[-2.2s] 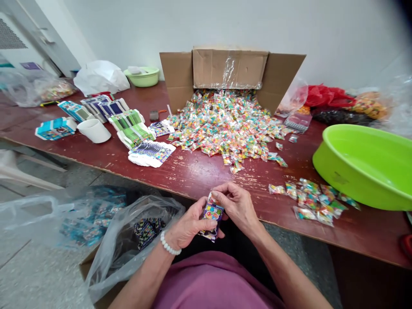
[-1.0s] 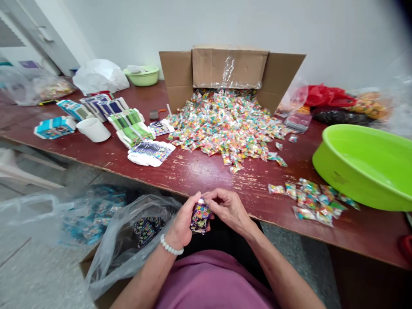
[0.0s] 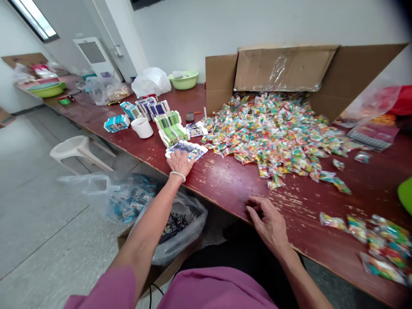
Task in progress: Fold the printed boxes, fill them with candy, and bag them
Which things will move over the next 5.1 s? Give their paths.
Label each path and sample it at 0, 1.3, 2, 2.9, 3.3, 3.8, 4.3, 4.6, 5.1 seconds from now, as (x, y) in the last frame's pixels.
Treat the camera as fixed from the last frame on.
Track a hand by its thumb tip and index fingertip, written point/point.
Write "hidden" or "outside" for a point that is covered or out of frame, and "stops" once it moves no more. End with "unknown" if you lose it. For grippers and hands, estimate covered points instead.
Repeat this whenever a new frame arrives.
small purple printed box: hidden (239, 210) (237, 214) (231, 230) (234, 230) (235, 225) (221, 194) (227, 195) (238, 226)
colorful wrapped candy: hidden hidden hidden hidden hidden (285, 182) (286, 179) (261, 197) (248, 214)
left hand: (195, 160)/(189, 155) (254, 237)/(249, 230) (241, 218)/(228, 194) (228, 204)/(242, 222) (231, 205)/(246, 221) (238, 211)/(241, 210) (224, 188)/(215, 177) (227, 195)/(219, 183) (247, 239)/(249, 220)
right hand: (251, 207)/(249, 199) (229, 215)/(233, 203) (245, 210)/(244, 195) (243, 213)/(240, 218) (240, 211)/(243, 215) (256, 197)/(251, 199) (285, 175)/(284, 177) (268, 197)/(265, 198) (247, 208)/(243, 208)

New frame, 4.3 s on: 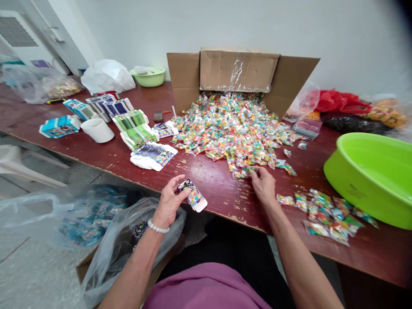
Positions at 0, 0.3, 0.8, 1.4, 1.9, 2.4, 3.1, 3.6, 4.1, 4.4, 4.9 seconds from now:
small purple printed box: (192, 195) (197, 195) (208, 224) (205, 229) (202, 227) (196, 226) hidden hidden hidden hidden hidden
small purple printed box: hidden hidden hidden hidden hidden hidden (161, 158) (172, 165) (202, 214) (207, 209) (197, 212)
colorful wrapped candy: (249, 172) (227, 192) (215, 211) hidden hidden hidden hidden hidden hidden hidden hidden
left hand: (194, 189)/(186, 179) (197, 195)/(190, 185) (216, 236)/(219, 216) (203, 206)/(214, 213) (199, 202)/(210, 206) (195, 204)/(204, 200) (157, 170)/(152, 164) (171, 168)/(164, 169) (214, 233)/(215, 220) (219, 233)/(220, 218) (218, 219)/(213, 219)
right hand: (248, 169)/(248, 170) (233, 191)/(232, 192) (215, 205)/(212, 205) (210, 211)/(209, 211) (207, 209)/(208, 212) (195, 239)/(196, 211) (208, 198)/(207, 187) (207, 194)/(209, 184) (196, 213)/(203, 192) (189, 222)/(200, 198) (206, 204)/(197, 203)

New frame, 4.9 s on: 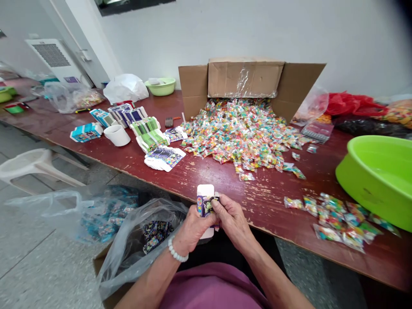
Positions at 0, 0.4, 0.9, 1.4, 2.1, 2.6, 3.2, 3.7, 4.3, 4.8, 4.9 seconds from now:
small purple printed box: (206, 208) (209, 208) (209, 218) (206, 226) (209, 222) (209, 224) (212, 211) (199, 197) (212, 216) stops
colorful wrapped candy: (247, 177) (247, 177) (247, 177) (247, 177) (247, 177) (247, 177) (247, 177) (245, 179) (223, 206) (221, 210) (219, 208)
left hand: (225, 214)/(220, 215) (214, 209)/(200, 189) (209, 208)/(212, 201) (202, 201)/(216, 201) (205, 201)/(219, 214) (206, 201)/(218, 222) (214, 194)/(216, 190) (203, 187)/(198, 180) (213, 223)/(216, 211) (218, 232)/(223, 212) (218, 230)/(222, 211)
right hand: (214, 200)/(205, 199) (216, 198)/(218, 186) (216, 200)/(217, 197) (214, 208)/(212, 211) (213, 205)/(213, 210) (211, 206)/(213, 210) (225, 193)/(219, 189) (245, 182)/(248, 182) (222, 204)/(220, 200) (221, 203)/(215, 204) (222, 202)/(217, 202)

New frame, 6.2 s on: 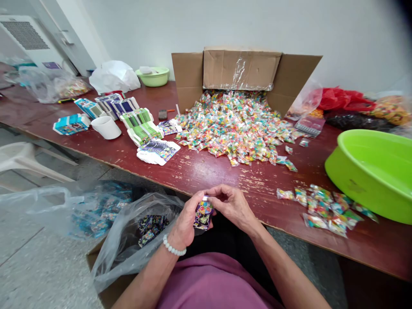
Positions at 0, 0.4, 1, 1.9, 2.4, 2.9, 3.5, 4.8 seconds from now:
small purple printed box: (203, 215) (200, 215) (171, 215) hidden hidden hidden hidden hidden
small purple printed box: hidden hidden (164, 151) (186, 166) (206, 204) (200, 205) (201, 213) (205, 209)
left hand: (202, 192)/(211, 194) (201, 195)/(211, 192) (166, 200)/(174, 197) (183, 170)/(175, 173) (221, 232)/(218, 227) (220, 218)/(220, 223) (216, 231)/(212, 238) (211, 211)/(202, 191)
right hand: (208, 199)/(207, 197) (207, 206)/(204, 205) (179, 233)/(180, 189) (212, 183)/(216, 174) (200, 213)/(207, 195) (203, 207)/(203, 193) (209, 213)/(208, 201) (215, 196)/(216, 188)

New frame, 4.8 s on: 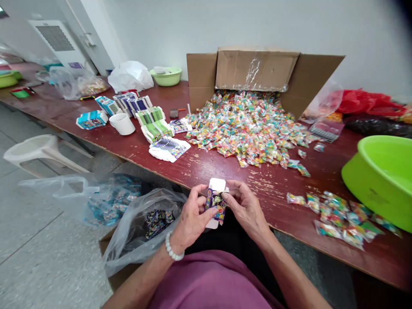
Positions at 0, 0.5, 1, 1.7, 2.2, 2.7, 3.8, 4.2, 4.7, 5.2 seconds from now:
small purple printed box: (216, 204) (216, 203) (215, 213) (213, 214) (211, 214) (210, 216) (209, 219) (215, 211) (195, 196) (201, 233)
colorful wrapped candy: (243, 162) (243, 162) (243, 162) (243, 162) (243, 162) (243, 162) (243, 162) (243, 162) (234, 174) (231, 177)
left hand: (219, 208)/(210, 188) (216, 206)/(209, 183) (216, 205)/(217, 199) (208, 193)/(222, 195) (208, 194)/(222, 197) (209, 197)/(220, 195) (207, 197)/(219, 194) (218, 206)/(217, 191) (197, 194)/(193, 188) (197, 242)/(198, 239)
right hand: (224, 194)/(225, 187) (223, 196)/(223, 186) (220, 199)/(220, 193) (217, 199)/(220, 202) (215, 197)/(219, 201) (215, 199)/(220, 204) (214, 206)/(211, 205) (219, 190)/(215, 189) (236, 177)/(232, 174) (232, 177)/(234, 180)

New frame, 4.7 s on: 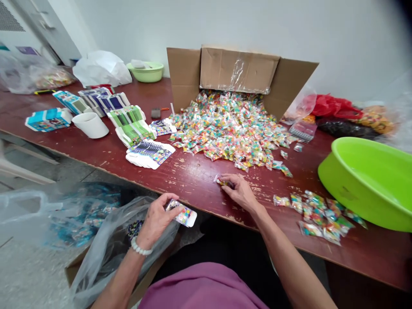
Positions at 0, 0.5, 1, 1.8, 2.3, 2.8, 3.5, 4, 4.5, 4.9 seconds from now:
small purple printed box: (181, 213) (189, 252) (195, 230) (196, 234) (196, 238) (197, 236) (194, 238) hidden hidden hidden
colorful wrapped candy: (222, 180) (220, 184) (201, 224) hidden hidden hidden hidden hidden hidden hidden
stack of flat purple printed boxes: (150, 154) (150, 154) (150, 154) (150, 154) (150, 154) (150, 154) (150, 154) (150, 154) (156, 156) (176, 168)
left hand: (184, 207)/(179, 200) (185, 261)/(186, 256) (199, 234)/(204, 224) (197, 213)/(206, 218) (195, 206)/(206, 214) (191, 207)/(209, 222) (193, 212)/(204, 206) (136, 196)/(136, 189) (157, 156)/(143, 148) (177, 173)/(168, 158)
right hand: (224, 183)/(221, 180) (221, 184)/(222, 187) (209, 213)/(205, 216) (206, 216)/(206, 208) (202, 222)/(200, 224) (198, 218)/(201, 220) (194, 235)/(194, 223) (211, 205)/(214, 191) (214, 202)/(213, 193) (216, 201)/(214, 193)

